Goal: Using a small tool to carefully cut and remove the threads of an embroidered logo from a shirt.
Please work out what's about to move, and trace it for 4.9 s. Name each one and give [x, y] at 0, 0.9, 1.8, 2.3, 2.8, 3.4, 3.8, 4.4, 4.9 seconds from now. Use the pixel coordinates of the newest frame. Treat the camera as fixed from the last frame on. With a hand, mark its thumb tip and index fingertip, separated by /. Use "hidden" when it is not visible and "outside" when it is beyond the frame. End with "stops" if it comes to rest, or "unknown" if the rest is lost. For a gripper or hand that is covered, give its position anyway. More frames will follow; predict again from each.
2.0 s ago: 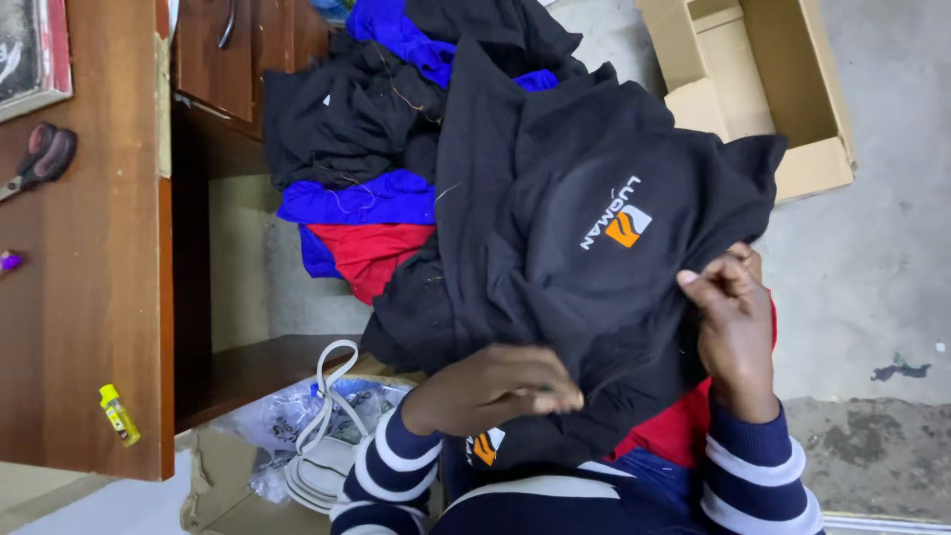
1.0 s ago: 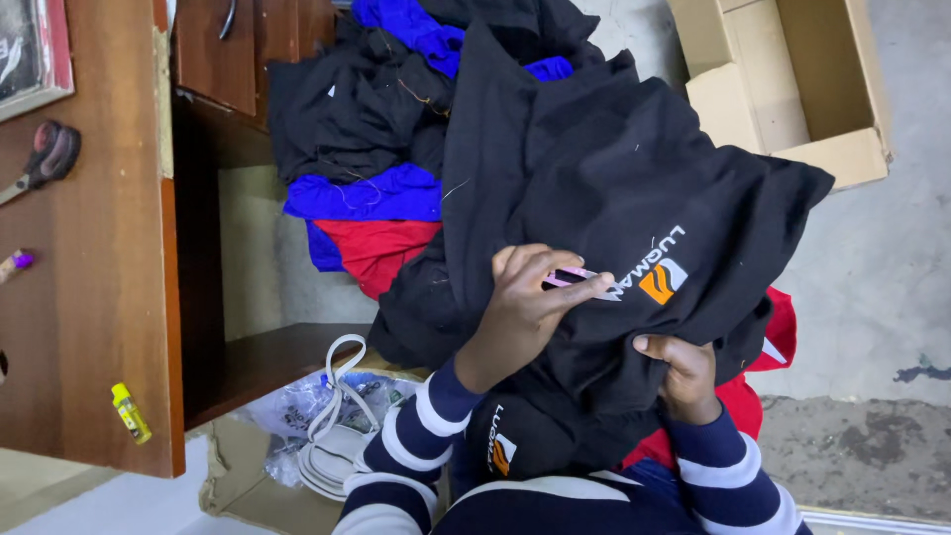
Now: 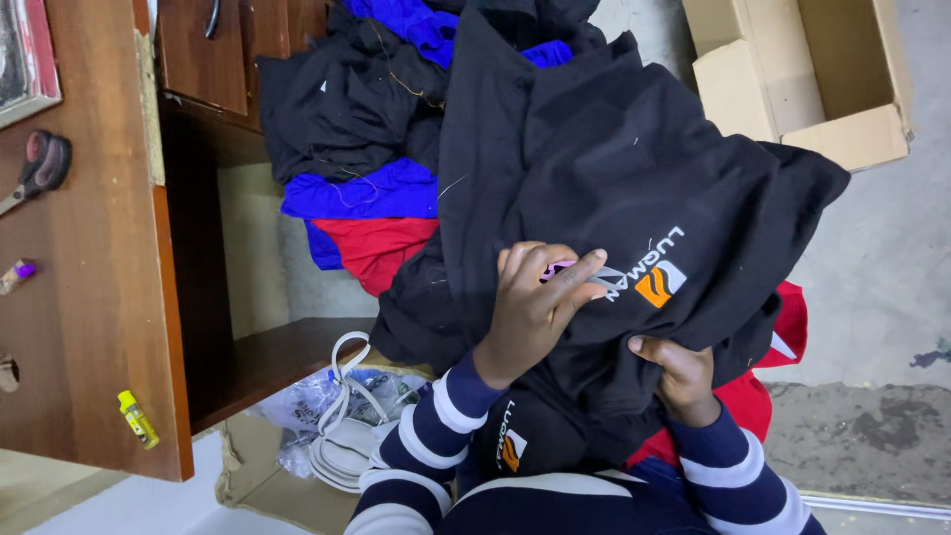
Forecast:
black polo shirt with embroidered logos: [609, 245] [624, 263] [573, 312] [572, 295] [586, 312] [588, 305] [566, 289] [571, 291] [568, 278]
small pink thread snips: [582, 273] hidden [354, 267] [517, 272] [351, 349] [503, 283] [564, 359] [556, 334] [557, 320]
left hand: [604, 301]/[606, 263] [507, 397]/[521, 362] [375, 253]/[358, 223] [538, 257]/[513, 279] [380, 291]/[386, 306] [513, 268]/[506, 276] [589, 387]/[572, 326] [580, 357]/[580, 323] [576, 341]/[582, 318]
right hand: [642, 353]/[654, 322] [628, 354]/[611, 345] [695, 320]/[702, 286] [669, 356]/[728, 235] [686, 298]/[680, 272] [655, 383]/[637, 353] [650, 356]/[645, 319] [639, 375]/[644, 319] [642, 373]/[649, 314]

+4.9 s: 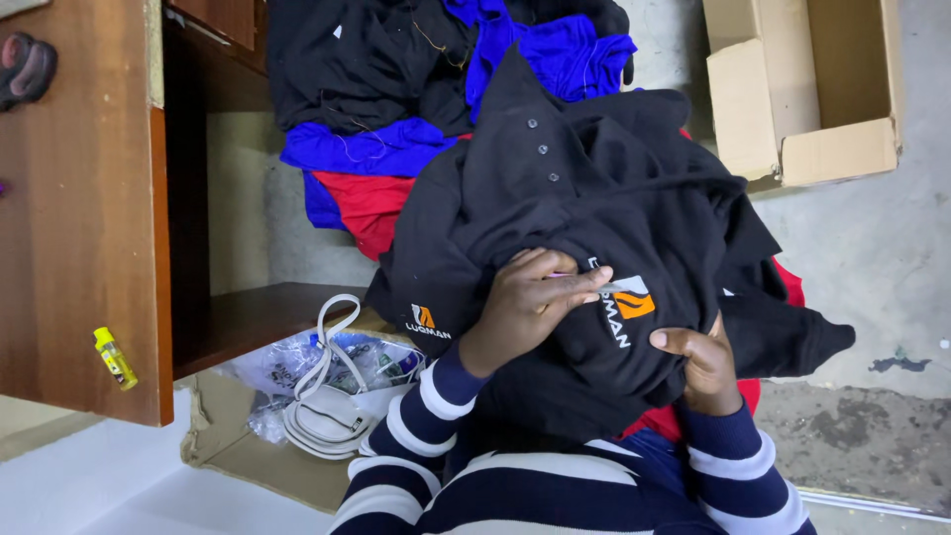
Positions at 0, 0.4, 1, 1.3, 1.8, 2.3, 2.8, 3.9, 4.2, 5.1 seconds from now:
small pink thread snips: [582, 281] [598, 281] [605, 281] [604, 281] [603, 308] [608, 309] [606, 296] [607, 312] stops
left hand: [598, 303]/[609, 279] [605, 301]/[611, 273] [607, 300]/[613, 275] [608, 298]/[615, 276] [614, 324]/[611, 288] [616, 319]/[626, 292] [600, 317]/[606, 286] [601, 335]/[607, 304] [597, 335]/[602, 305] [602, 329]/[606, 299]
right hand: [654, 343]/[666, 287] [648, 345]/[659, 292] [645, 343]/[655, 297] [641, 343]/[650, 303] [646, 338]/[656, 306] [645, 338]/[655, 311] [645, 338]/[656, 305] [680, 332]/[681, 277] [683, 333]/[684, 278] [673, 332]/[673, 263]

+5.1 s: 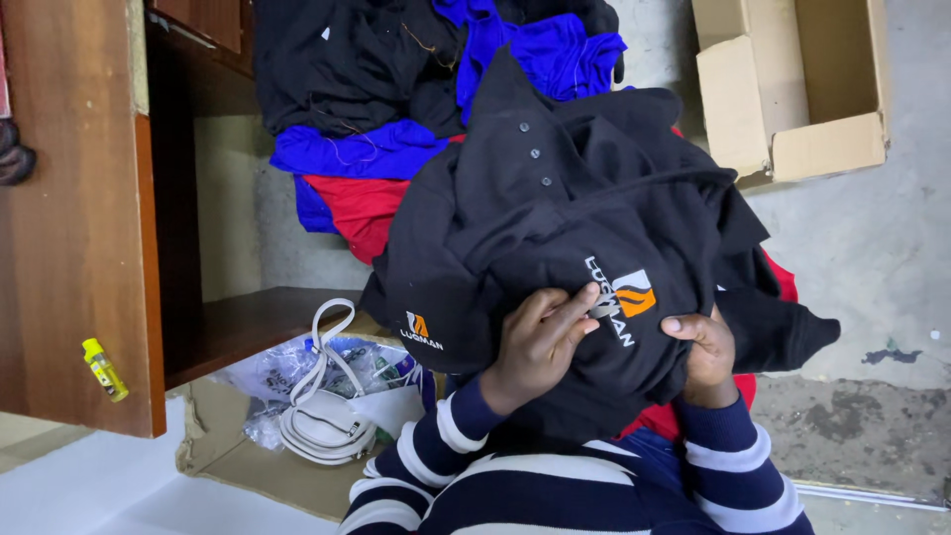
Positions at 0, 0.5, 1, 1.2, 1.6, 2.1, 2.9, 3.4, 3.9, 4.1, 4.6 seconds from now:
small pink thread snips: [600, 308] [601, 304] [599, 306] [599, 307] [603, 309] [587, 297] [587, 295] [599, 293] [579, 279] stops
left hand: [595, 329]/[599, 298] [598, 325]/[605, 300] [594, 327]/[595, 297] [592, 328]/[593, 296] [599, 327]/[602, 300] [585, 317]/[583, 285] [582, 318]/[582, 284] [598, 317]/[598, 281] [579, 307]/[579, 275] [580, 299]/[581, 269] [569, 301]/[576, 277]
right hand: [666, 330]/[666, 261] [670, 336]/[668, 267] [678, 341]/[651, 279] [678, 339]/[650, 278] [678, 342]/[646, 282] [673, 339]/[639, 279] [691, 318]/[651, 295] [709, 283]/[665, 257] [599, 277]/[601, 235] [608, 277]/[614, 230] [612, 276]/[617, 228]

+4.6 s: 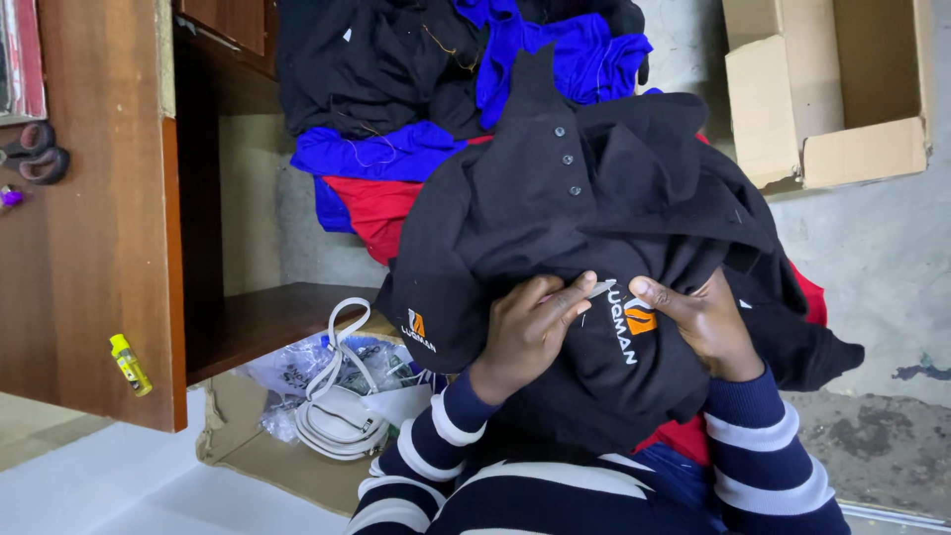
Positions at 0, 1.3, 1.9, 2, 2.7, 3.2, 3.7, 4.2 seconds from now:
small pink thread snips: [597, 290] [595, 300] [594, 302] [595, 301] [594, 300] [601, 297] [602, 291] [599, 313]
left hand: [588, 313]/[596, 289] [584, 324]/[596, 293] [588, 325]/[600, 296] [589, 325]/[599, 296] [588, 322]/[598, 292] [595, 319]/[605, 295] [595, 314]/[601, 290] [591, 336]/[599, 307]

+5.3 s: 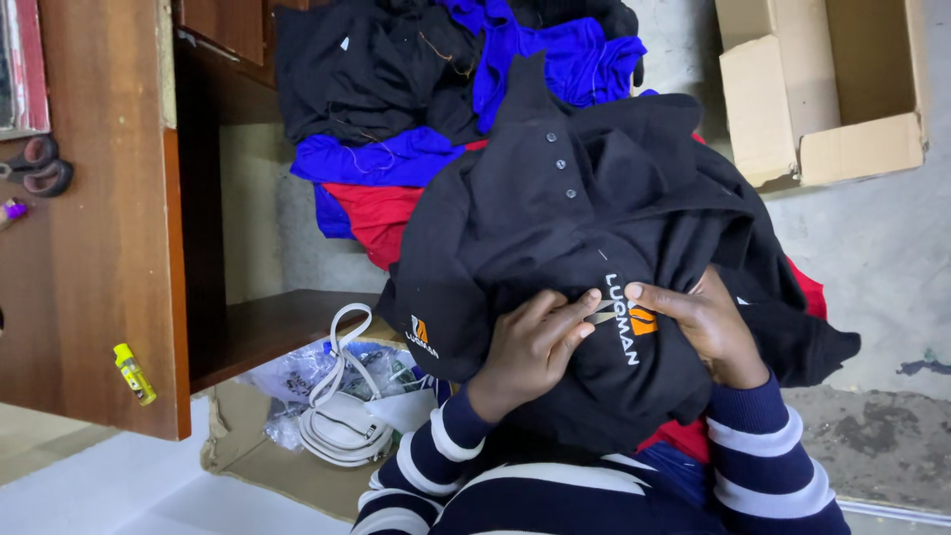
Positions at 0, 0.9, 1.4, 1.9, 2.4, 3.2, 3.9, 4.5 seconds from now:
left hand: [591, 335]/[600, 307] [593, 329]/[601, 304] [595, 331]/[593, 295] [601, 354]/[608, 318] [598, 352]/[610, 319] [599, 351]/[611, 319] [599, 348]/[614, 315] [598, 346]/[613, 323]
right hand: [631, 297]/[632, 256] [630, 298]/[633, 257] [636, 344]/[632, 301] [645, 335]/[650, 293] stops

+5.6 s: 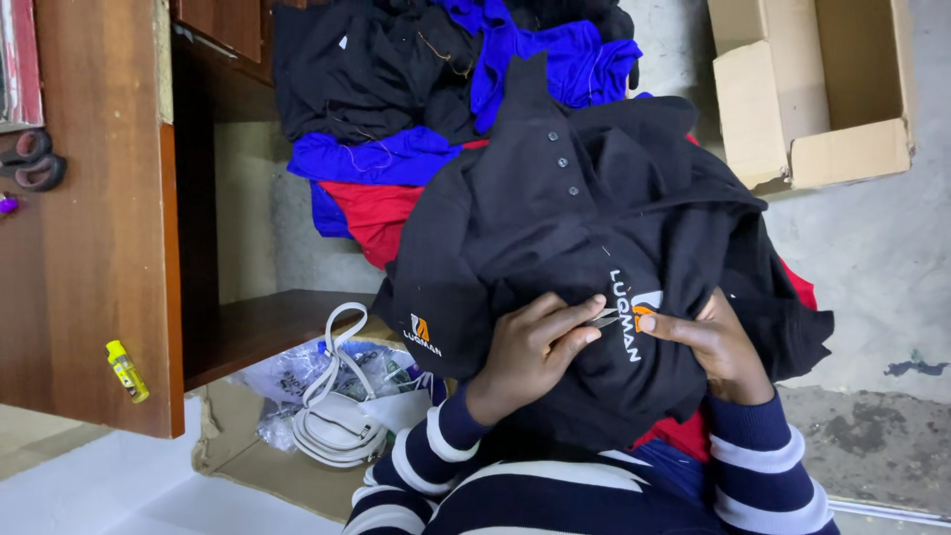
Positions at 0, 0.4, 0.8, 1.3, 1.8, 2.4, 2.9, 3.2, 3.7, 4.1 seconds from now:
small pink thread snips: [603, 318] [606, 323] [610, 345] [611, 343] [611, 343] [614, 342] [612, 340] [612, 335] [618, 358] [614, 361]
left hand: [603, 338]/[610, 311] [604, 348]/[611, 316] [605, 368]/[614, 335] [605, 365]/[615, 333] [603, 363]/[616, 333] [607, 365]/[618, 335] [606, 357]/[617, 332] [606, 357]/[616, 331] [613, 379]/[619, 345] [610, 384]/[613, 351]
right hand: [642, 331]/[645, 279] [645, 328]/[646, 281] [638, 331]/[638, 280] [640, 332]/[642, 276] [642, 332]/[647, 274] [641, 332]/[643, 275] [644, 329]/[643, 275] [648, 329]/[647, 276] [642, 327]/[637, 286] [639, 320]/[635, 300]

